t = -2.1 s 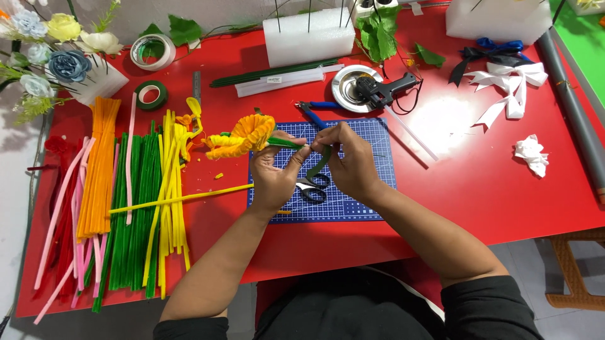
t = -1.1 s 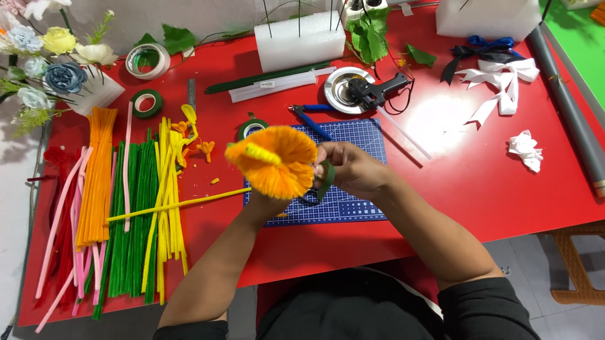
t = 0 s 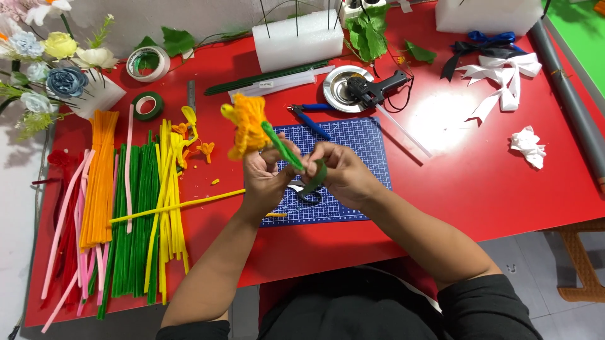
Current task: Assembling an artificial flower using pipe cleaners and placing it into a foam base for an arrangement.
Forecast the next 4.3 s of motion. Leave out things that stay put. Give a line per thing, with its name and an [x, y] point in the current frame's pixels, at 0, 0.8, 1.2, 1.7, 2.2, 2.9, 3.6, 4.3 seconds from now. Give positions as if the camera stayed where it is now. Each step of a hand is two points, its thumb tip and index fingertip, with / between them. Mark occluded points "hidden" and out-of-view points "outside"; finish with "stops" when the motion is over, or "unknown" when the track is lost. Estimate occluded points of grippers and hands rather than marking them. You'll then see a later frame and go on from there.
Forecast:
orange pipe-cleaner flower with green leaf and stem: [253, 130] [249, 132] [264, 146] [264, 138] [243, 158] [258, 115] [255, 137] [237, 159]
left hand: [303, 166]/[274, 130] [301, 156]/[270, 127] [300, 164]/[291, 142] [308, 162]/[293, 140] [306, 158]/[275, 130] [303, 164]/[276, 129] [309, 166]/[304, 168] [302, 156]/[262, 121]
right hand: [307, 167]/[309, 165] [308, 158]/[312, 158] [303, 165]/[305, 167] [314, 151]/[317, 151] [313, 155]/[313, 155] [309, 164]/[312, 164] [307, 164]/[310, 170] [311, 154]/[309, 155]

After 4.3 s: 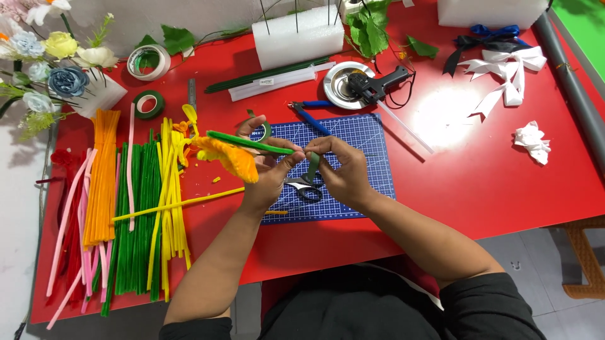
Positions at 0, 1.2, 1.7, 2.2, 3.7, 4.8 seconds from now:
orange pipe-cleaner flower with green leaf and stem: [236, 158] [235, 100] [259, 99] [279, 102] [269, 107] [271, 89]
strip of green floral tape: [313, 165] [310, 149] hidden hidden [322, 166] hidden
left hand: [301, 154]/[262, 119] [294, 147]/[259, 118] [299, 154]/[268, 122] [309, 167]/[286, 126] [305, 154]/[272, 113] [305, 157]/[277, 119]
right hand: [311, 152]/[309, 153] [307, 143]/[297, 149] [303, 158]/[300, 146] [306, 174]/[307, 163] [303, 157]/[304, 158] [298, 161]/[299, 163]

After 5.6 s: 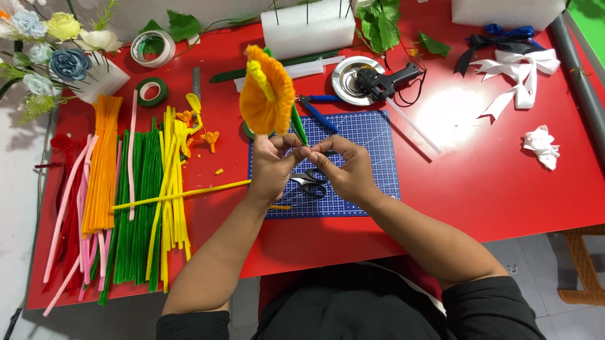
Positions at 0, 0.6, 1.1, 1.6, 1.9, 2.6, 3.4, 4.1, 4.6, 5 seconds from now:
orange pipe-cleaner flower with green leaf and stem: [268, 99] [283, 77] [267, 87] [272, 75] [272, 80] [285, 73] [291, 67] [264, 75] [270, 68] [258, 74]
left hand: [309, 148]/[280, 112] [307, 145]/[286, 110] [305, 148]/[293, 117] [309, 147]/[285, 112] [305, 146]/[296, 116] [306, 149]/[296, 119] [304, 145]/[296, 121] [301, 142]/[289, 118] [307, 143]/[284, 113] [299, 143]/[290, 118]
right hand: [308, 154]/[309, 154] [305, 150]/[306, 155] [307, 160]/[306, 165] [305, 154]/[305, 159] [306, 160]/[308, 166] [305, 162]/[308, 169] [304, 162]/[306, 170] [304, 155]/[304, 164] [303, 153]/[304, 157] [302, 161]/[305, 172]

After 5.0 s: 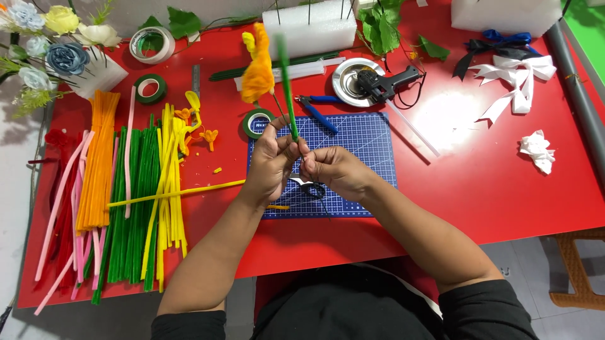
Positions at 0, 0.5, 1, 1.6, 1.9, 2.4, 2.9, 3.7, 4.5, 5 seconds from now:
orange pipe-cleaner flower with green leaf and stem: [260, 74] [261, 64] [264, 59] [269, 64] [255, 69] [280, 60] [284, 58] [360, 132] [355, 136] [343, 118]
left hand: [299, 143]/[291, 118] [304, 144]/[284, 113] [301, 140]/[287, 109] [300, 141]/[294, 116] [303, 140]/[300, 132] [295, 138]/[301, 138] [295, 132]/[307, 123] [302, 142]/[312, 138] [300, 139]/[309, 141] [293, 133]/[300, 130]
right hand: [302, 162]/[305, 172] [303, 153]/[302, 159] [308, 149]/[308, 157] [303, 160]/[305, 170] [302, 157]/[304, 162] [297, 164]/[300, 173] [312, 143]/[312, 143] [338, 137]/[341, 121] [369, 96]/[359, 121] [404, 78]/[385, 71]

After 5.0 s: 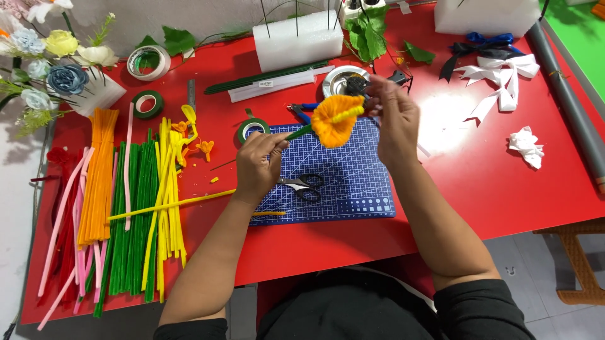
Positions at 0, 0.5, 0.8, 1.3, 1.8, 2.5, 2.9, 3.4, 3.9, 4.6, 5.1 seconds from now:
orange pipe-cleaner flower with green leaf and stem: [333, 123] [324, 117] [324, 123] [335, 140] [304, 109] [331, 120] [318, 74] outside [237, 17] [259, 17] [275, 5]
left hand: [285, 139]/[291, 136] [278, 135]/[282, 129] [274, 137]/[281, 129] [285, 141]/[290, 142] [266, 130]/[273, 128] [283, 139]/[291, 122] [277, 121]/[282, 120] [284, 73]/[287, 64] [276, 64]/[271, 52] [283, 68]/[280, 64] [284, 66]/[278, 46]
right hand: [388, 83]/[370, 77] [353, 115]/[351, 118] [455, 67]/[450, 76] [360, 104]/[359, 110] [493, 64]/[476, 85] [357, 109]/[351, 97] [359, 74]/[348, 50] [288, 109]/[285, 101] [296, 110]/[290, 108] [298, 112]/[291, 111] [302, 109]/[295, 106]

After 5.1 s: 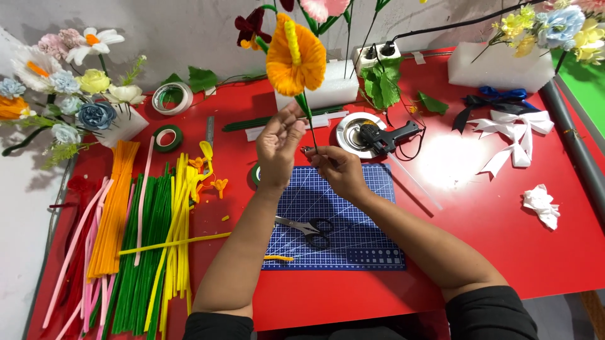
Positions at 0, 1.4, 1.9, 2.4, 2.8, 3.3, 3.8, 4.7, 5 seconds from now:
orange pipe-cleaner flower with green leaf and stem: [296, 61] [269, 2] outside [270, 4] [270, 12] [267, 22] [275, 8] stops
left hand: [301, 122]/[297, 103] [256, 129]/[257, 116] [257, 130]/[258, 117] [257, 131]/[257, 117] [256, 130]/[257, 118] [256, 131]/[257, 118] [265, 125]/[265, 108] [294, 96]/[291, 75] [295, 97]/[292, 74]
right hand: [316, 156]/[309, 153] [297, 69]/[287, 67] [295, 71]/[285, 67] [296, 71]/[290, 73] [299, 76]/[292, 80] [296, 78]/[294, 83] [297, 85]/[297, 83] [378, 38]/[383, 45] [373, 48]/[381, 50]

